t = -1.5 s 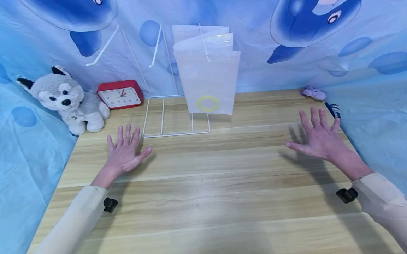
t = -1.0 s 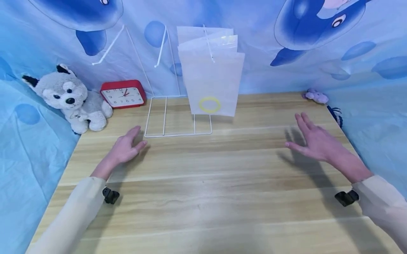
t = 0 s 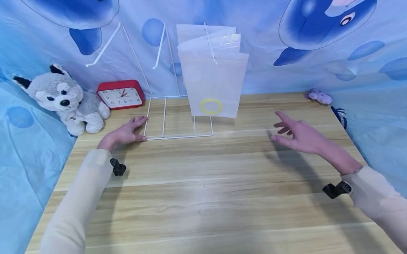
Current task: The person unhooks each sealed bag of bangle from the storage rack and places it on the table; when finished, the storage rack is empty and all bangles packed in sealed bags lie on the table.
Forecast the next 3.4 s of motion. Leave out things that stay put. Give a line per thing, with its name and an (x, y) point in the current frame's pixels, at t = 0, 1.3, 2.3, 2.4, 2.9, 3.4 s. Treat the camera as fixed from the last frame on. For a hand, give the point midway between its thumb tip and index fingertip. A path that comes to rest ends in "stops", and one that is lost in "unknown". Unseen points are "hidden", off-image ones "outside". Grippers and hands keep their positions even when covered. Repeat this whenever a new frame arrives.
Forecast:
sealed bag with yellow bangle: (214, 85) (213, 86) (213, 89) (213, 90) (215, 95) (220, 95)
right hand: (273, 124) (232, 56) (221, 55) (221, 55) (226, 59) (234, 59)

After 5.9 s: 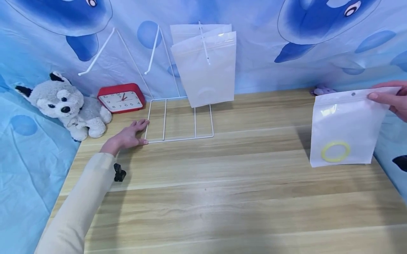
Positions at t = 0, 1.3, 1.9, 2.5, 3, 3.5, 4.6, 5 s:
sealed bag with yellow bangle: (348, 128) (325, 129) (323, 129) (319, 127) (318, 128) (318, 128) (318, 128) (315, 132)
right hand: (363, 90) (339, 98) (335, 102) (329, 103) (328, 103) (329, 103) (331, 103) (327, 94)

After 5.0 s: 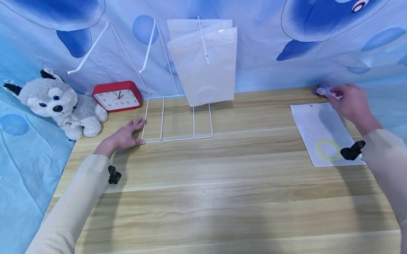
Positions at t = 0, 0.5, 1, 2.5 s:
right hand: (330, 94) (298, 79) (273, 71) (223, 29)

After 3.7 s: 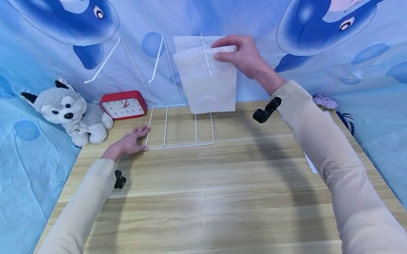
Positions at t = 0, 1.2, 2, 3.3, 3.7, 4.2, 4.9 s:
sealed bag with white bangle: (209, 81) (213, 93) (216, 101) (271, 116) (283, 117) (282, 111) (271, 113)
right hand: (211, 49) (215, 60) (220, 68) (284, 86) (299, 91) (295, 83) (280, 80)

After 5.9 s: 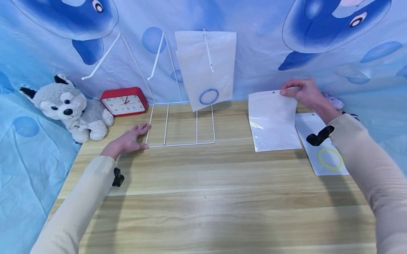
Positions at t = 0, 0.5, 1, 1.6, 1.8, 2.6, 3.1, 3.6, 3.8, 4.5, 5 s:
right hand: (277, 90) (275, 93) (273, 97) (272, 97) (272, 98) (271, 97) (270, 98) (270, 98) (269, 98) (258, 91) (240, 72)

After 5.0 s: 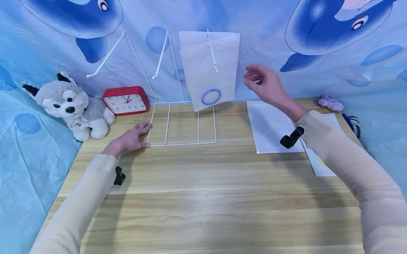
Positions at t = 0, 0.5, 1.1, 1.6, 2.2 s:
right hand: (243, 73) (238, 53) (235, 45) (233, 46) (231, 45)

